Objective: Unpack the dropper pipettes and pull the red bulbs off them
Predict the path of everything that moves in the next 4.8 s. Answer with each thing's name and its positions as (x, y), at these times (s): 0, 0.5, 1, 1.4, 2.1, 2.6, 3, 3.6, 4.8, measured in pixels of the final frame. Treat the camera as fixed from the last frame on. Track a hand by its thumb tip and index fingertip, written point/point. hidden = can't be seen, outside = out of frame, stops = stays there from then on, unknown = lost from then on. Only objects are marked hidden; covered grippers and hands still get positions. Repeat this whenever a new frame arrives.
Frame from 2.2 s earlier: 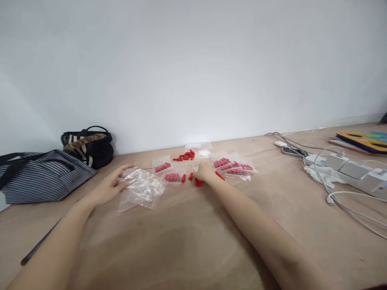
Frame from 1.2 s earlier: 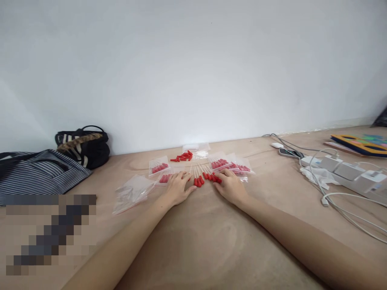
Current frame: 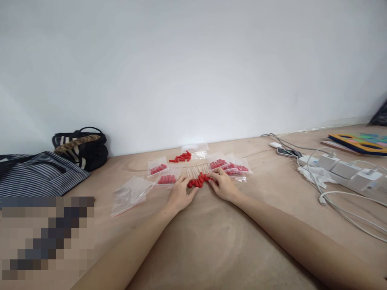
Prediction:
clear zip bag: (167, 176) (167, 176) (167, 176) (170, 176) (172, 173) (172, 172) (172, 172) (176, 178) (179, 197)
bunch of red-bulb dropper pipettes: (167, 178) (167, 178) (167, 178) (170, 179) (173, 176) (174, 175) (173, 175) (177, 180) (183, 200)
left hand: (197, 188)/(196, 181) (200, 187)/(196, 177) (195, 183)/(193, 178) (174, 187)/(173, 183) (174, 180)/(174, 178) (171, 178)/(174, 180) (169, 179)/(171, 177) (173, 187)/(176, 189) (187, 201)/(185, 209)
right hand: (211, 180)/(206, 178) (211, 178)/(208, 171) (217, 176)/(213, 176) (219, 179)/(216, 181) (217, 183)/(214, 184) (216, 184)/(213, 185) (214, 187)/(211, 188) (214, 189)/(210, 189) (198, 204)/(189, 198)

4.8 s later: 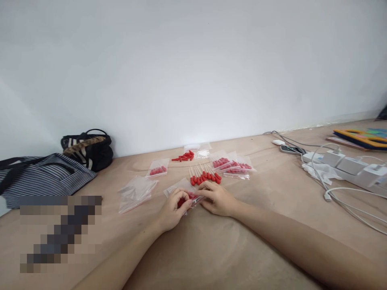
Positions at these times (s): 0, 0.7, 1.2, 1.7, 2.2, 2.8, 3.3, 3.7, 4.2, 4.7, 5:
clear zip bag: (183, 193) (180, 193) (179, 198) (178, 200) (175, 203) (176, 204) (173, 205) (175, 205) (183, 206) stops
bunch of red-bulb dropper pipettes: (187, 197) (195, 197) (190, 201) (190, 203) (191, 207) (190, 207) (193, 211) (193, 211) (191, 207) (189, 205) (189, 205)
left hand: (191, 199)/(189, 206) (197, 203)/(196, 209) (196, 201)/(193, 212) (194, 200)/(192, 208) (197, 197)/(195, 206) (196, 199)/(194, 201) (193, 192)/(190, 203) (191, 195)/(191, 204) (190, 192)/(188, 199) (185, 217)/(186, 195) (183, 214)/(186, 197)
right hand: (202, 201)/(193, 196) (201, 202)/(196, 204) (199, 203)/(196, 204) (199, 202)/(201, 203) (197, 191)/(200, 206) (197, 195)/(199, 207) (197, 197)/(200, 208) (199, 198)/(199, 208) (200, 195)/(200, 202) (197, 202)/(196, 202) (196, 200)/(194, 201)

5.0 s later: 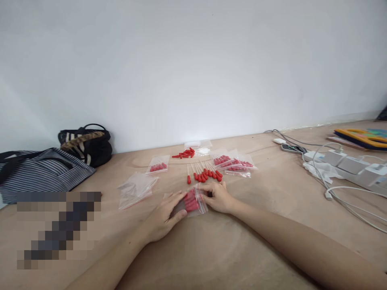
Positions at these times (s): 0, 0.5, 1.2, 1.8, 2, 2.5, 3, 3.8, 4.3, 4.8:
clear zip bag: (187, 202) (187, 205) (187, 204) (185, 204) (185, 204) (179, 200) stops
bunch of red-bulb dropper pipettes: (190, 201) (191, 205) (195, 202) (204, 198) (204, 198) (210, 193) (213, 190) (223, 181) (215, 173) (213, 172)
left hand: (184, 210)/(187, 193) (186, 214)/(189, 197) (185, 212)/(189, 198) (182, 209)/(186, 198) (182, 209)/(185, 197) (174, 205)/(178, 194) (168, 202)/(171, 193) (169, 203)/(172, 195) (168, 204)/(173, 195) (174, 198)/(178, 190)
right hand: (197, 197)/(194, 197) (197, 217)/(198, 198) (198, 214)/(197, 199) (206, 206)/(210, 201) (204, 212)/(200, 193) (213, 202)/(212, 195) (216, 199)/(214, 187) (222, 186)/(217, 183) (209, 170)/(208, 168) (211, 167)/(211, 167)

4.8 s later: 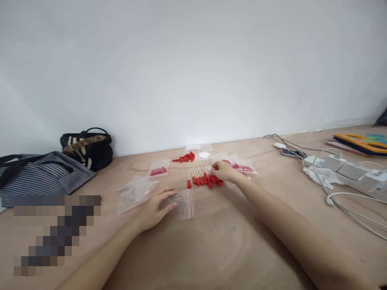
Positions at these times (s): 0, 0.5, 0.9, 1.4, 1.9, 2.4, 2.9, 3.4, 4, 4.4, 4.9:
clear zip bag: (179, 205) (178, 207) (178, 207) (178, 207) (178, 207) (178, 206) (173, 214) (138, 194) stops
clear zip bag: (159, 168) (159, 168) (159, 168) (159, 168) (159, 168) (159, 168) (159, 168) (159, 168) (161, 167) (161, 157) (181, 216)
row of red-bulb dropper pipettes: (200, 177) (207, 174) (206, 175) (198, 177) stops
bunch of red-bulb dropper pipettes: (158, 171) (158, 171) (158, 171) (158, 171) (158, 171) (158, 171) (158, 171) (158, 171) (163, 170) (166, 156) (176, 182)
left hand: (175, 203)/(179, 195) (214, 189)/(217, 180) (204, 183)/(207, 181) (190, 174)/(192, 175) (185, 182)/(186, 184) (180, 215)/(182, 199) (166, 219)/(177, 220) (121, 193)/(128, 198) (159, 174)/(161, 174) (160, 159)/(161, 158) (198, 212)/(196, 220)
right hand: (212, 172)/(212, 171) (221, 183)/(216, 173) (216, 181)/(214, 173) (209, 172)/(209, 172) (207, 178)/(205, 177) (211, 199)/(209, 200) (212, 205)/(208, 206) (211, 205)/(206, 206) (210, 206)/(207, 207) (210, 206)/(207, 207) (210, 209)/(207, 208)

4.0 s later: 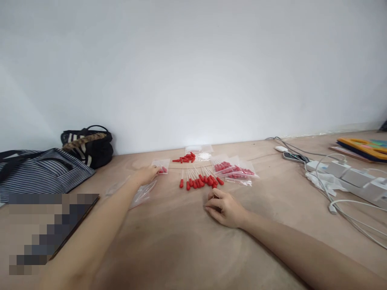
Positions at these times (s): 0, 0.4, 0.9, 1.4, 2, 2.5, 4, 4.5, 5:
clear zip bag: (160, 168) (161, 158) (180, 219) (182, 219) (183, 222) (182, 222) (183, 227) (183, 226) (189, 218)
bunch of red-bulb dropper pipettes: (162, 170) (165, 157) (175, 183) (189, 219) (191, 219) (191, 220) (192, 223) (192, 222) (193, 216)
left hand: (159, 175)/(160, 174) (160, 159)/(161, 159) (196, 215)/(194, 223) (197, 234)/(196, 204) (200, 202)/(205, 208) (204, 207)/(205, 211) (200, 209)/(202, 214) (196, 206)/(198, 214) (190, 238)/(190, 199)
right hand: (209, 209)/(206, 210) (209, 209)/(206, 210) (209, 212)/(206, 211) (204, 219)/(202, 201) (209, 214)/(214, 214) (209, 215)/(210, 215) (205, 213)/(205, 217) (205, 214)/(209, 217) (211, 214)/(204, 215)

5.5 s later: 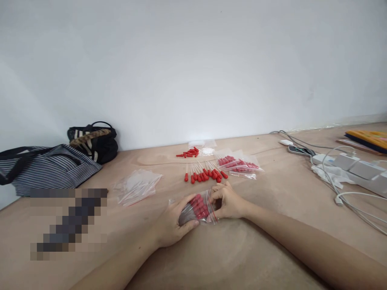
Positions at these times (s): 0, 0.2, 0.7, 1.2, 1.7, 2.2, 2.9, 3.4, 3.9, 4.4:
red-bulb dropper pipette: hidden hidden (205, 207) (217, 194) (237, 160) (220, 170) stops
right hand: (207, 222)/(209, 209) (205, 223)/(206, 207) (208, 222)/(206, 211) (224, 198)/(223, 190) (240, 164)/(244, 161) (221, 173)/(223, 171) (206, 211)/(204, 200) (206, 219)/(205, 202) (205, 218)/(202, 199) (203, 222)/(201, 201)

